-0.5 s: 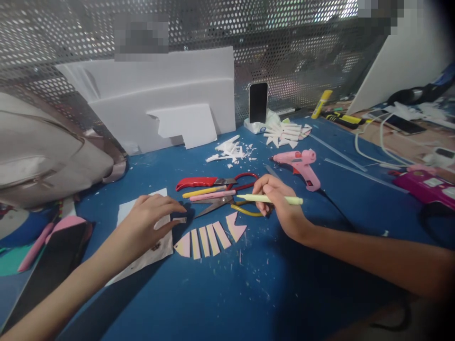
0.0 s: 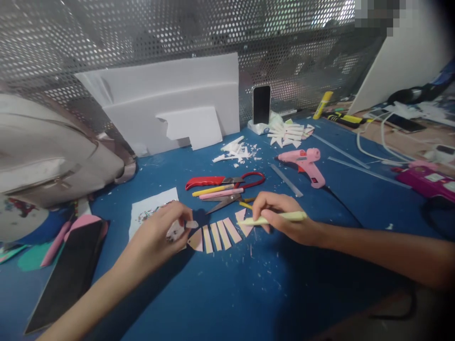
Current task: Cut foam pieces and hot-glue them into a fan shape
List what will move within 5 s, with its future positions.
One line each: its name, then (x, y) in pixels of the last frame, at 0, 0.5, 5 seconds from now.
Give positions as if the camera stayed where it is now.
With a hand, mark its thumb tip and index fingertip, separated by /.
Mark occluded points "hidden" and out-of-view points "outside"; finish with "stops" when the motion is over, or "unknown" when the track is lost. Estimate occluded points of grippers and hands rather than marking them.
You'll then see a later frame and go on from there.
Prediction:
pale yellow highlighter: (274, 219) (244, 259) (219, 170)
clear pen cap: (192, 224) (199, 263) hidden
left hand: (184, 227)/(190, 223) (188, 264)/(197, 265) (176, 176)/(176, 170)
right hand: (259, 212)/(257, 219) (234, 257)/(231, 259) unknown

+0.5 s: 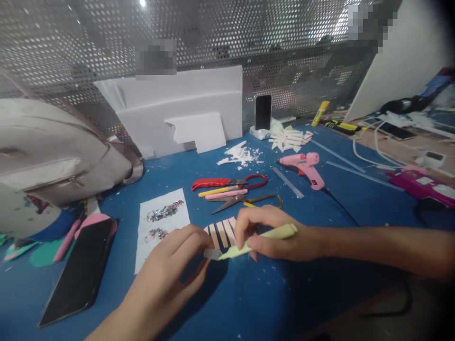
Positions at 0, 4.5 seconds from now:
pale yellow highlighter: (259, 241) (236, 167)
left hand: (201, 256)/(209, 256) (184, 177)/(183, 171)

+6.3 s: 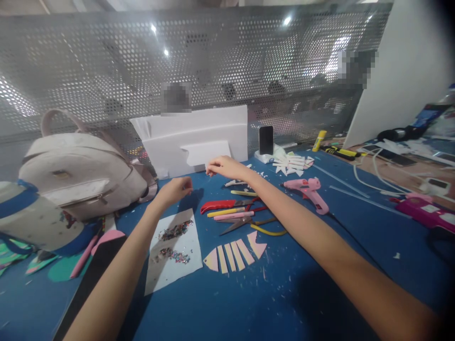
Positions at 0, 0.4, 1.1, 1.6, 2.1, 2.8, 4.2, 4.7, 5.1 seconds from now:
left hand: (195, 191)/(194, 187) (195, 185)/(196, 182) (190, 172)/(193, 172) unknown

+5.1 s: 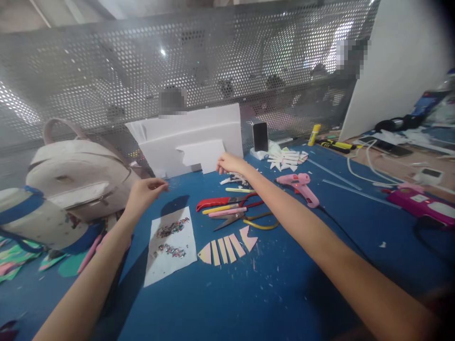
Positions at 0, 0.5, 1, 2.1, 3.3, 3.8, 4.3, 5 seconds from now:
left hand: (167, 183)/(165, 182) (173, 183)/(170, 181) (178, 179)/(175, 179) (204, 205)/(203, 205) (191, 248)/(196, 249) (188, 205)/(186, 199) (194, 169)/(195, 170) (190, 173)/(191, 174)
right hand: (213, 168)/(214, 167) (212, 164)/(212, 162) (189, 178)/(189, 177) (220, 194)/(217, 198) (252, 226)/(250, 228) (226, 192)/(226, 195) (199, 167)/(201, 164) (218, 213)/(220, 205)

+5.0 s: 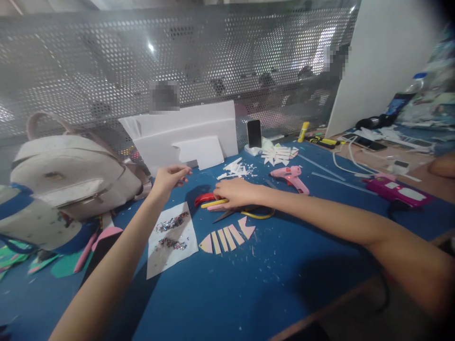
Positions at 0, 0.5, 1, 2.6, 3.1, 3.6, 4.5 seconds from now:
yellow-handled scissors: (239, 211) (239, 211) (239, 211) (239, 211) (239, 211) (239, 211) (242, 202)
yellow pen: (215, 203) (210, 201) (225, 188) stops
pink pen: (223, 207) (225, 190) (226, 176) (233, 188) stops
left hand: (189, 168)/(189, 169) (183, 167)/(183, 169) (179, 169)/(180, 170) unknown
right hand: (218, 205)/(219, 198) (218, 201)/(215, 194) (225, 185)/(223, 179) unknown

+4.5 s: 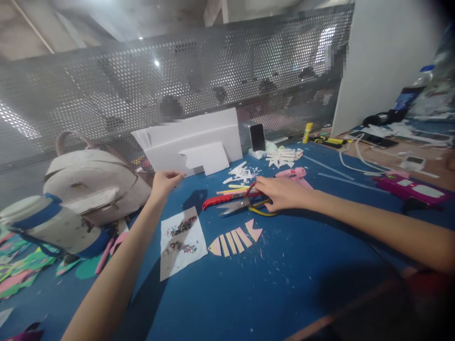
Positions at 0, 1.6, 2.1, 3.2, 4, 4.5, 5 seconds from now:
yellow-handled scissors: (247, 205) (221, 193) (221, 195) (242, 204) hidden hidden hidden
left hand: (184, 173)/(182, 173) (202, 185)/(198, 183) unknown
right hand: (264, 205)/(263, 197) (220, 203)/(228, 208) (221, 207)/(221, 200) (253, 202)/(248, 198) (230, 210)/(228, 212) (235, 221)/(232, 221) (233, 218)/(234, 221)

